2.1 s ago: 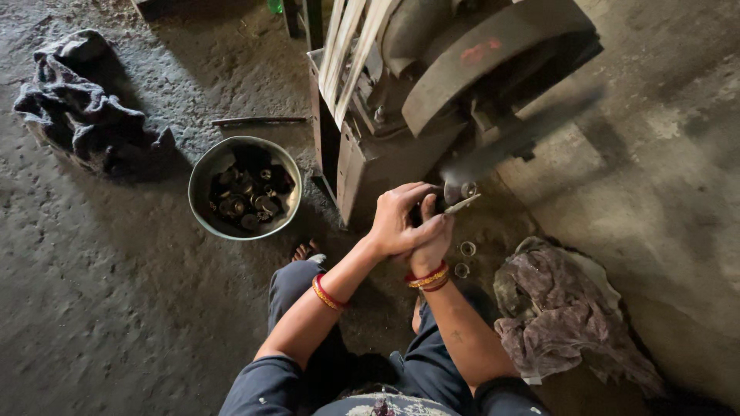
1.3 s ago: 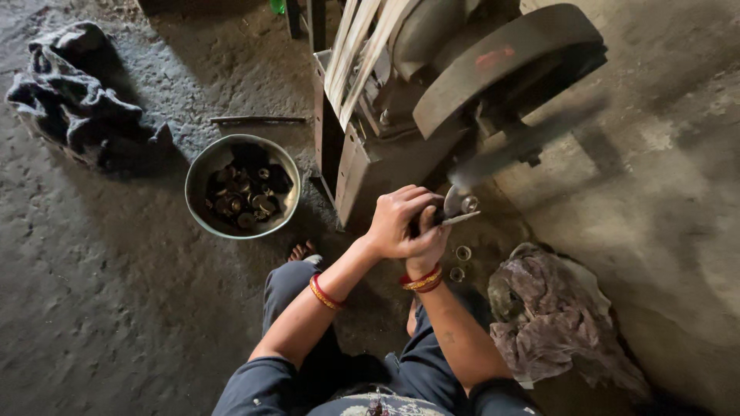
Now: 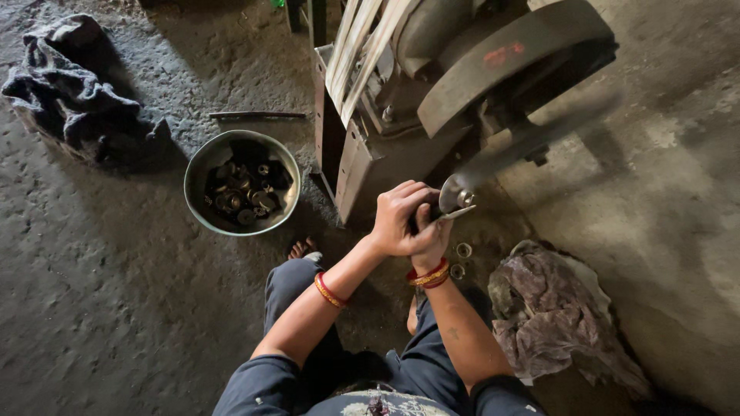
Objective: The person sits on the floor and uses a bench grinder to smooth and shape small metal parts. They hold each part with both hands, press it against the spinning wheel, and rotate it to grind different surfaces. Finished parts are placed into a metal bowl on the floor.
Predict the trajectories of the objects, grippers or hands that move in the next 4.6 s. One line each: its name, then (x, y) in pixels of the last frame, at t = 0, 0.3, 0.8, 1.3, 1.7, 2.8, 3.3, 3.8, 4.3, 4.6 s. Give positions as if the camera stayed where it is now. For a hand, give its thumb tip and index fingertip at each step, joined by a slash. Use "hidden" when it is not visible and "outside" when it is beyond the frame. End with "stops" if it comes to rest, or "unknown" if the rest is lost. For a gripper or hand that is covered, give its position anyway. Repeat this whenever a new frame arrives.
domed brass metal part: (456, 194) (451, 200) (453, 195) (464, 190) (463, 193) (390, 210) (393, 236) (446, 195) (451, 194) (453, 189)
slim metal holding tool: (456, 214) (451, 221) (453, 215) (465, 206) (462, 210) (392, 245) (408, 254) (447, 213) (455, 214) (457, 209)
left hand: (436, 225)/(440, 198) (433, 231)/(435, 202) (436, 227)/(436, 198) (441, 219)/(439, 193) (442, 229)/(446, 192) (363, 214)/(408, 193) (378, 223)/(417, 227) (429, 255)/(440, 194) (428, 252)/(438, 191) (431, 241)/(436, 187)
right hand: (425, 208)/(431, 195) (419, 214)/(428, 198) (424, 209)/(432, 196) (438, 205)/(437, 200) (435, 205)/(430, 198) (380, 253)/(370, 242) (379, 265)/(371, 254) (418, 205)/(418, 195) (427, 206)/(429, 192) (431, 199)/(428, 187)

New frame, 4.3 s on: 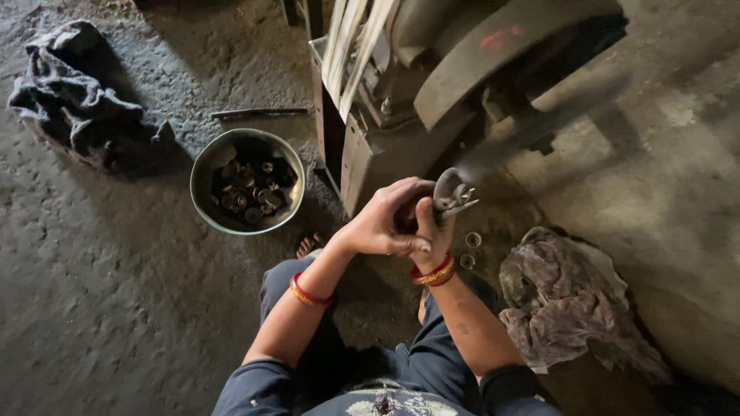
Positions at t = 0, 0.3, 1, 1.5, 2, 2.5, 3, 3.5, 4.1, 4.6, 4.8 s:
domed brass metal part: (451, 190) (453, 184) (468, 179) (461, 185) (455, 189) (465, 184) (461, 187) (470, 193) (470, 184) stops
slim metal holding tool: (457, 209) (459, 203) (471, 194) (465, 203) (457, 208) (469, 201) (468, 204) (481, 209) (483, 199) stops
left hand: (429, 252)/(437, 188) (432, 240)/(435, 184) (443, 230)/(442, 179) (437, 235)/(439, 189) (433, 229)/(437, 191) (442, 219)/(441, 192) (447, 222)/(449, 204) (461, 227)/(458, 212) (458, 217)/(454, 200) stops
right hand: (427, 203)/(429, 188) (432, 195)/(428, 182) (448, 185)/(427, 179) (436, 194)/(430, 189) (428, 197)/(434, 186) (442, 194)/(446, 186) (439, 197)/(443, 194) (452, 209)/(454, 203) (452, 199)/(454, 192) stops

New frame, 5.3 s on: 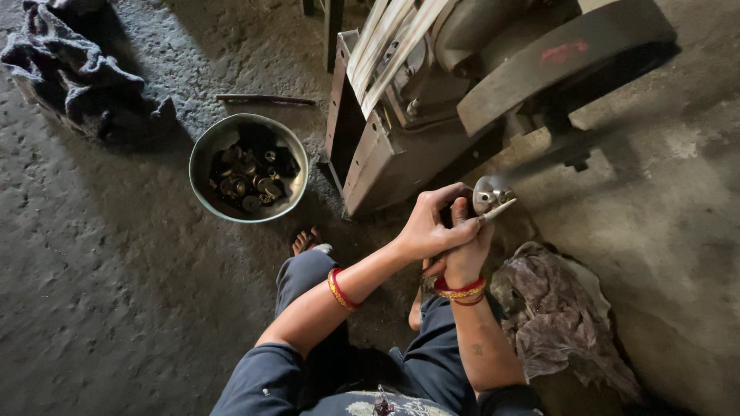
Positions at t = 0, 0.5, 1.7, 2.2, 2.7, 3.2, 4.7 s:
slim metal holding tool: (495, 211) (502, 209) (493, 219) (480, 223) stops
left hand: (475, 224)/(473, 206) (481, 222)/(476, 204) (475, 229)/(472, 195) (464, 233)/(462, 189) (468, 226)/(464, 188) (470, 231)/(467, 194) (472, 231)/(462, 200)
right hand: (464, 205)/(468, 199) (471, 202)/(469, 198) (461, 209)/(472, 198) (444, 210)/(456, 198) (455, 207)/(467, 192) (458, 210)/(470, 195) (456, 218)/(467, 205)

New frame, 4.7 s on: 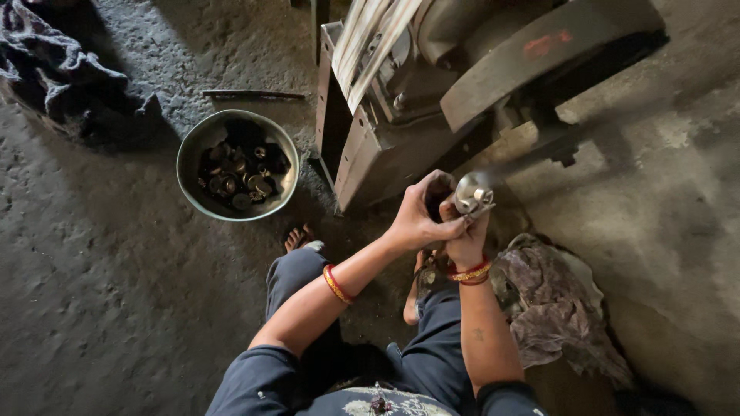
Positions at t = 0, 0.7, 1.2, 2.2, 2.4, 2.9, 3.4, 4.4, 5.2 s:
domed brass metal part: (473, 193) (469, 193) (478, 194) (484, 187) (487, 185) (482, 192) (493, 190) (427, 216) (430, 223)
slim metal holding tool: (478, 213) (471, 217) (480, 216) (491, 205) (493, 202) (487, 210) (498, 205) (433, 235) (434, 244)
left hand: (465, 223)/(456, 192) (461, 224)/(455, 188) (465, 225)/(457, 190) (468, 214)/(459, 180) (471, 212)/(459, 185) (466, 221)/(461, 185) (477, 215)/(460, 185) (404, 245)/(436, 189) (418, 228)/(449, 214)
right hand: (449, 210)/(460, 197) (441, 210)/(451, 196) (449, 210)/(457, 202) (456, 199)/(466, 196) (460, 196)/(466, 194) (453, 204)/(466, 199) (464, 193)/(461, 189) (405, 227)/(406, 226) (403, 240)/(400, 253)

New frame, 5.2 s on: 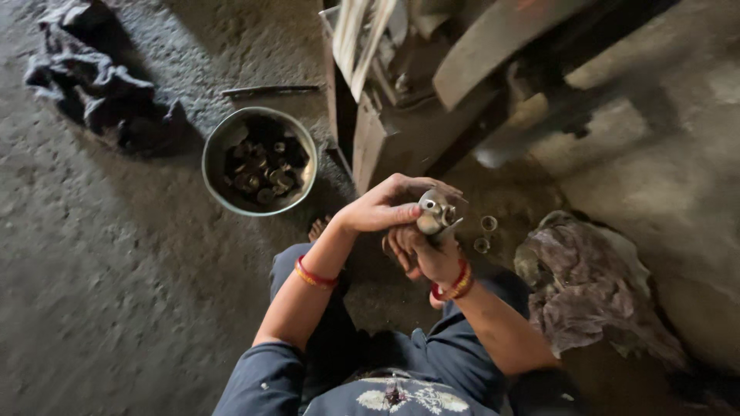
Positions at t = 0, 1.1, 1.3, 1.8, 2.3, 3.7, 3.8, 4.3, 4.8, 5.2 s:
domed brass metal part: (436, 211) (465, 187) (468, 186) (473, 186) (477, 185) (490, 172) (492, 170) (479, 168) (475, 185) (481, 185)
slim metal holding tool: (445, 231) (465, 209) (467, 206) (472, 206) (476, 205) (489, 190) (491, 189) (479, 187) (474, 205) (480, 205)
left hand: (419, 221)/(455, 200) (419, 232)/(446, 162) (420, 232)/(449, 167) (418, 235)/(448, 170) (422, 238)/(449, 169) (427, 242)/(458, 170) (429, 241)/(458, 169) (430, 240)/(454, 169) (431, 230)/(455, 169) (430, 227)/(458, 172)
right hand: (412, 231)/(410, 243) (433, 194)/(436, 186) (437, 191)/(442, 182) (440, 190)/(443, 182) (444, 189)/(446, 183) (463, 176)/(471, 174) (464, 175)/(471, 174) (450, 179)/(456, 171) (442, 190)/(460, 175) (447, 191)/(457, 178)

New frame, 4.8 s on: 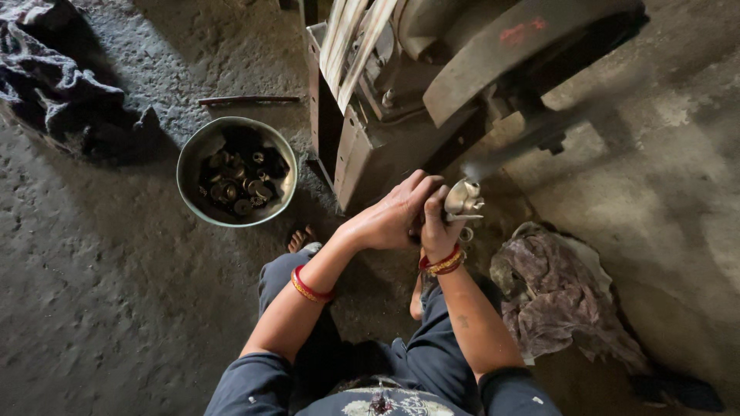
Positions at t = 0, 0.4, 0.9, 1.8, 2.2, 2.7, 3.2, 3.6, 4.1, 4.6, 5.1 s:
domed brass metal part: (464, 198) (469, 197) (474, 198) (479, 188) (435, 222) (420, 233) (399, 193) (401, 184) (393, 181) (400, 204) (405, 187)
slim metal holding tool: (461, 217) (467, 217) (473, 217) (478, 207) (439, 241) (430, 253) (410, 214) (410, 205) (403, 210) (415, 220) (412, 207)
left hand: (422, 240)/(446, 182) (421, 238)/(449, 184) (425, 242)/(452, 185) (424, 247)/(452, 188) (409, 257)/(439, 188) (398, 254)/(434, 217) (415, 214)/(408, 175) (386, 180)/(403, 169) (408, 198)/(389, 178) (392, 204)/(414, 180) (423, 219)/(409, 173)
right hand: (431, 203)/(448, 189) (437, 203)/(446, 191) (442, 202)/(444, 192) (449, 194)/(457, 184) (411, 220)/(414, 210) (405, 241)/(408, 224) (387, 228)/(381, 221) (394, 222)/(379, 223) (384, 223)/(380, 212) (395, 233)/(387, 228) (400, 226)/(395, 222)

